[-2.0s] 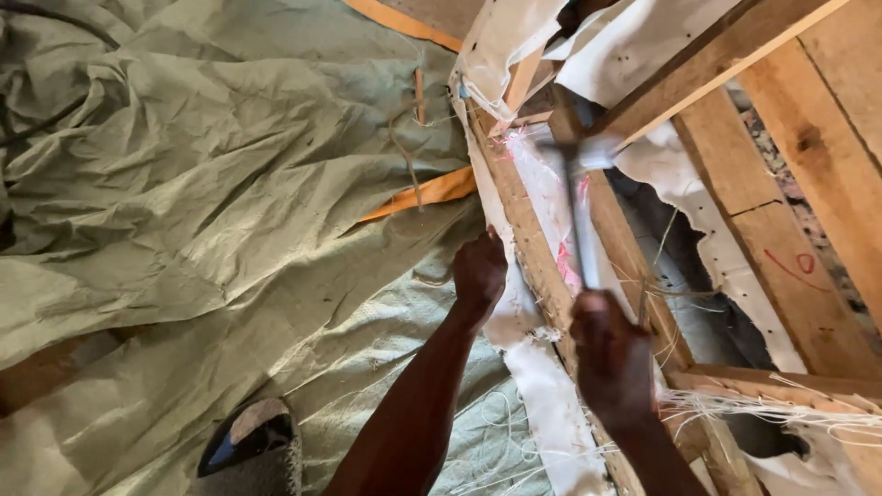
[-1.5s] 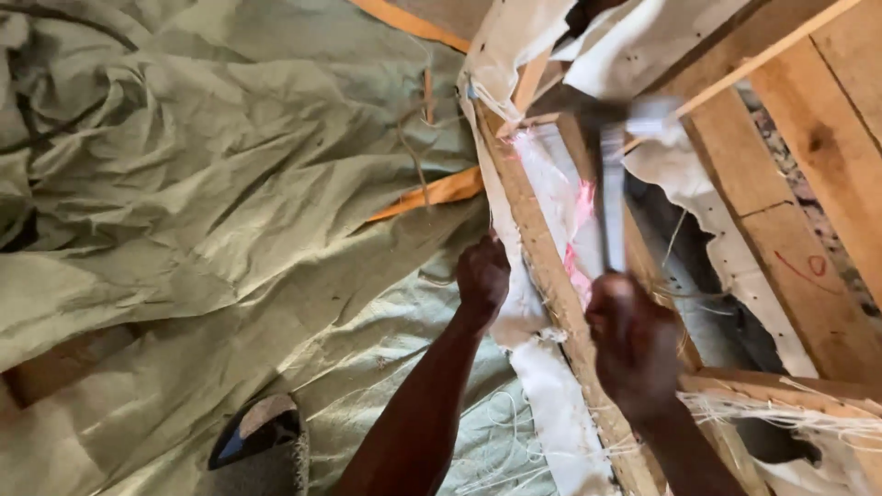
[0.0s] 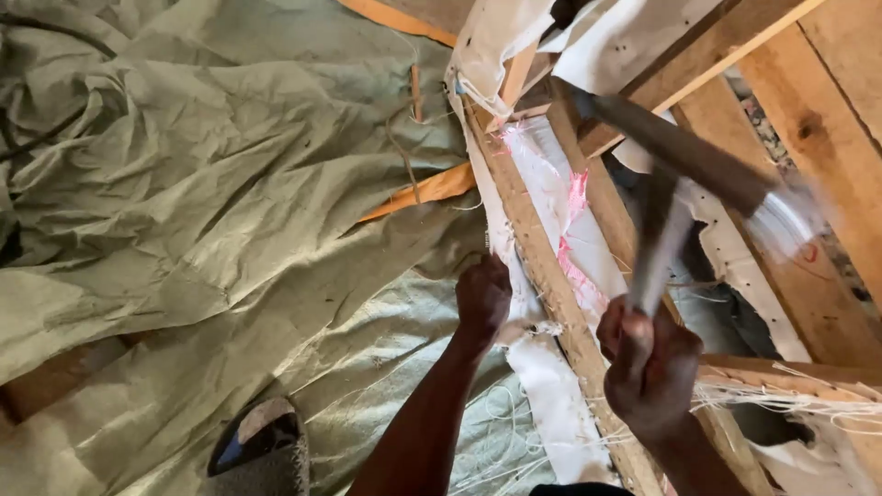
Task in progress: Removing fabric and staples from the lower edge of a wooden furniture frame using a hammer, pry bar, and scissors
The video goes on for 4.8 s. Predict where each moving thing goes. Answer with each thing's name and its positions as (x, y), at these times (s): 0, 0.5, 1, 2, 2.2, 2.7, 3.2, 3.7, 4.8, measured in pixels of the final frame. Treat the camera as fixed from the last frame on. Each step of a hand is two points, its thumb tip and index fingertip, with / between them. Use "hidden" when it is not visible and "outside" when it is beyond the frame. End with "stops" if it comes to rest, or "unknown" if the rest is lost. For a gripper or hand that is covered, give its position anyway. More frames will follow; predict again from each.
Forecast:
metal hammer: (664, 234) (630, 261) (589, 327) (525, 432) stops
orange-handled scissors: (665, 336) (665, 336) (665, 336) (560, 281) (539, 267) (544, 251) (586, 291) (566, 332) (561, 247)
white fabric strip: (521, 303) (521, 302) (523, 297) (516, 317) (506, 314) (509, 307) (507, 313) (507, 313) (516, 286)
left hand: (499, 256)/(498, 276) (493, 256)/(494, 269) (492, 262)/(487, 274) (494, 261)/(482, 274) (493, 260)/(481, 276) (493, 260)/(482, 278) (454, 173)/(441, 165) (436, 287)/(423, 282) (501, 274)/(476, 293)
right hand: (638, 322)/(622, 341) (614, 332)/(600, 347) unknown

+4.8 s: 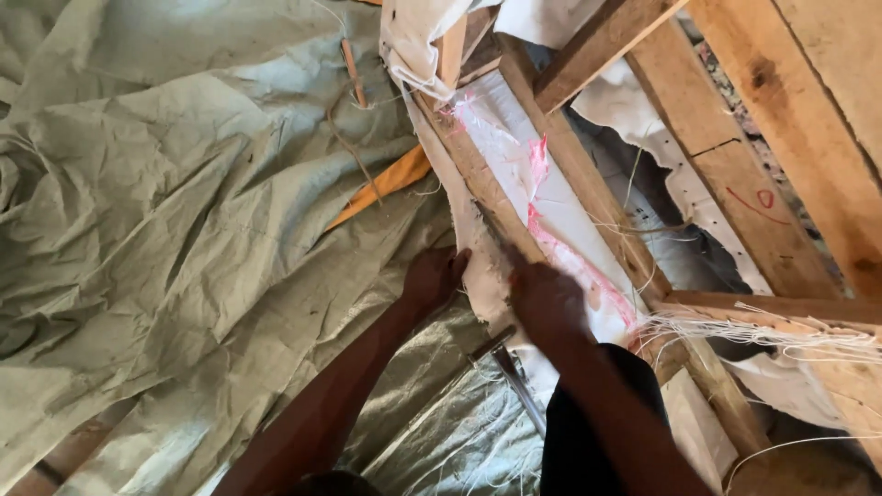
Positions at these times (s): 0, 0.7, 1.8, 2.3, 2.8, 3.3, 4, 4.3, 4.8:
orange-handled scissors: (513, 258) (511, 255) (518, 245) (512, 248) (527, 236) (511, 257) (516, 235) (503, 226) (522, 199)
left hand: (473, 254)/(453, 274) (470, 255)/(450, 273) (468, 253)/(448, 274) (470, 256)/(450, 275) (471, 253)/(451, 273) (469, 257)/(450, 277) (466, 213)/(451, 237) (460, 196)/(453, 216) (459, 196)/(455, 215)
right hand: (514, 278)/(513, 252) (522, 283)/(514, 249) (527, 263)/(517, 244) (513, 268)/(507, 239) (537, 262)/(519, 230) (514, 279)/(511, 250) (529, 253)/(515, 239) (510, 246)/(501, 232) (547, 217)/(521, 206)

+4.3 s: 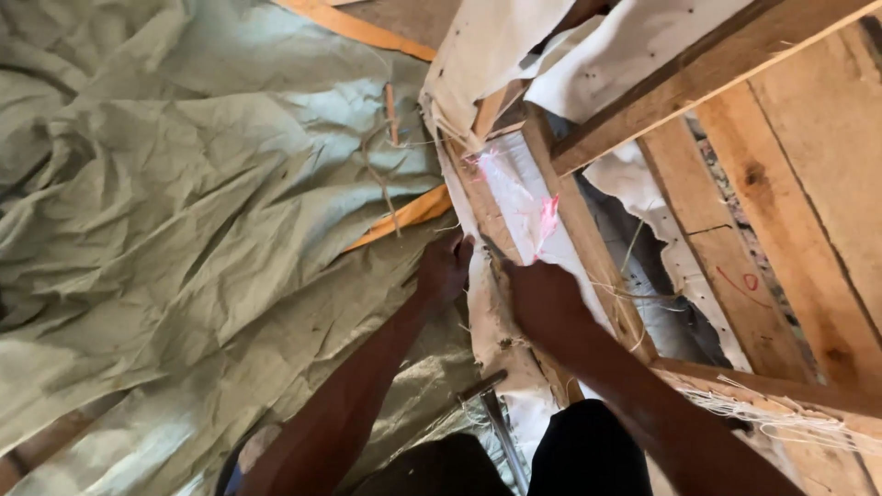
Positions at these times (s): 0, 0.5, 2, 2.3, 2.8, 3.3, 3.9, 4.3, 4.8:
orange-handled scissors: (510, 269) (532, 247) (478, 275) (490, 279) (509, 261) (491, 231) (538, 221) (513, 231) (494, 190)
white fabric strip: (491, 320) (496, 320) (503, 308) (471, 281) (483, 309) stops
left hand: (472, 235)/(462, 253) (472, 235)/(465, 253) (469, 234)/(459, 257) (468, 231)/(460, 256) (467, 210)/(458, 234) (469, 211)/(459, 235) (461, 212)/(449, 235) (456, 213)/(446, 239) (465, 215)/(455, 236)
right hand: (515, 288)/(508, 274) (554, 266)/(531, 253) (461, 295)/(474, 268) (476, 338)/(491, 279) (519, 293)/(511, 265) (505, 248)/(502, 248) (561, 244)/(540, 218) (527, 256)/(512, 234) (503, 179)/(505, 181)

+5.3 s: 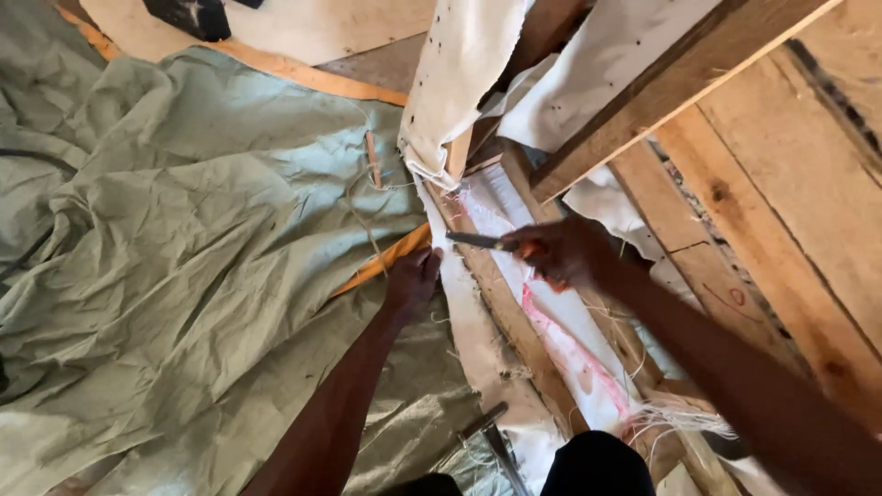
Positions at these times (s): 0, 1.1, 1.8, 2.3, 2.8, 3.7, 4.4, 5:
metal hammer: (499, 451) hidden (527, 488) (527, 364) (480, 316) (471, 333) (514, 284) (516, 368)
orange-handled scissors: (504, 245) (555, 358) stops
white fabric strip: (477, 338) (476, 338) (482, 351) (479, 357) (481, 363) (477, 367) (481, 372) (484, 372)
left hand: (440, 249)/(436, 273) (447, 240)/(442, 252) (376, 262)/(353, 264) (456, 260)/(442, 276) (450, 285)/(443, 297) (456, 290)/(446, 300) (455, 320)/(454, 335) (451, 314)/(447, 333)
right hand: (537, 240)/(517, 245) (476, 432)/(473, 413) (514, 490)/(517, 471) (544, 395)/(532, 381) (496, 328)/(510, 335) (486, 336)/(511, 363) (539, 311)/(543, 346) (543, 381)/(552, 402)

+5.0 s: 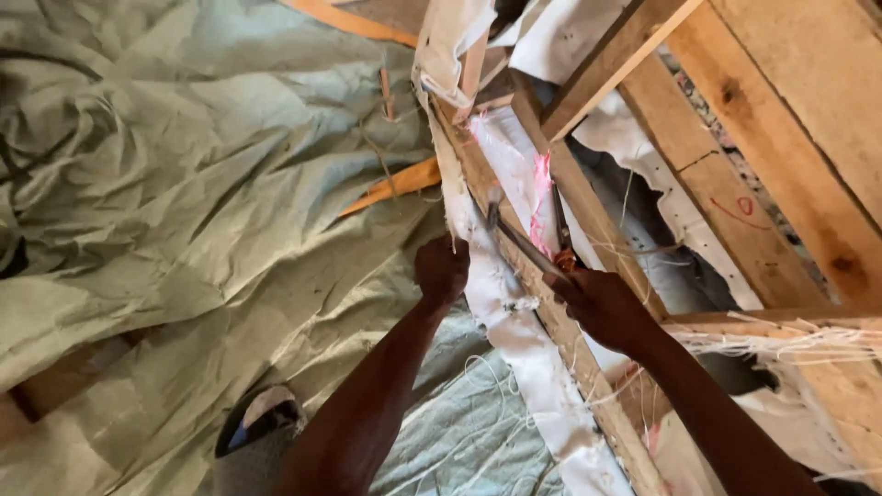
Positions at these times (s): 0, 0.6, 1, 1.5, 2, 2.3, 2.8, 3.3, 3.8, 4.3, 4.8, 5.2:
metal hammer: (525, 247) (490, 181) (587, 43) (537, 60) (529, 62) (481, 180) (474, 161) (473, 162) (474, 165) (456, 84) (484, 149) (483, 159)
white fabric strip: (491, 287) (486, 273) (477, 271) (483, 272) (480, 267) (488, 265) (482, 266) (479, 270) (478, 272) (475, 274) (484, 271) (483, 267)
left hand: (459, 234)/(454, 257) (452, 199)/(453, 180) (451, 181)/(447, 185) (455, 180)/(452, 197) (449, 173)/(451, 197) (452, 183)/(447, 198) (453, 160)/(443, 171) (440, 157)/(439, 183) (439, 161)/(436, 187) (445, 156)/(436, 180) (443, 187)/(442, 167) (446, 161)/(445, 175)
right hand: (551, 276)/(558, 304) (512, 219)/(526, 265) (536, 153)/(517, 185) (522, 159)/(517, 205) (518, 155)/(516, 197) (502, 233)/(520, 249) (490, 198)/(511, 237) (495, 203)/(511, 216) (494, 206)/(510, 216) (476, 151)/(510, 188) (495, 183)/(514, 208) (495, 215)/(508, 218)

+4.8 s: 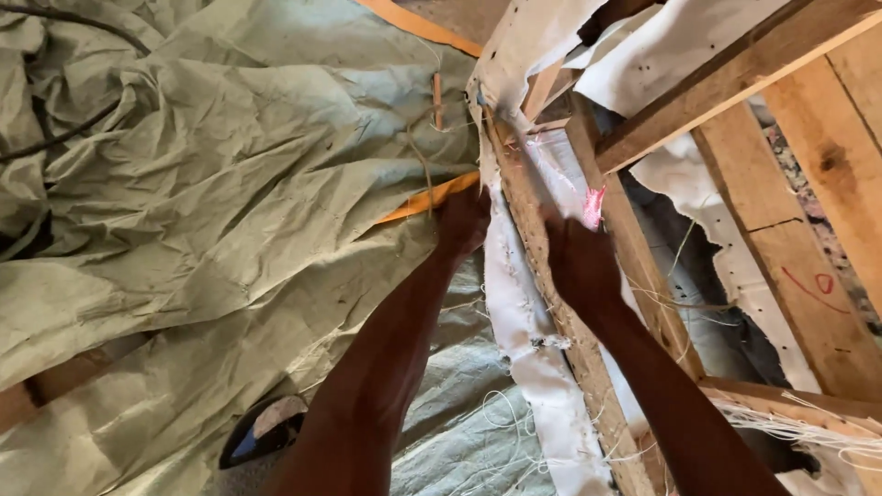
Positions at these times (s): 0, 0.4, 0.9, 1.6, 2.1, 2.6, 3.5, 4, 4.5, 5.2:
metal hammer: (535, 179) (532, 189) (507, 165) (565, 184) (553, 194) (552, 155) (556, 121) (531, 163) (520, 180) (536, 170)
left hand: (479, 206)/(482, 185) (489, 182)/(484, 196) (483, 179)/(481, 212) (488, 192)/(480, 211) (488, 193)/(479, 213) (475, 185)/(467, 195) (489, 184)/(482, 205) (486, 186)/(484, 210) (484, 191)/(478, 200) (486, 195)/(479, 208)
right hand: (543, 218)/(558, 245) (537, 250)/(550, 255) (534, 238)/(555, 257) (556, 246)/(565, 238) (545, 241)/(572, 254) (558, 230)/(576, 250) (544, 200)/(557, 215) (531, 206)/(556, 228) (546, 243)/(555, 255) (567, 240)/(569, 238)

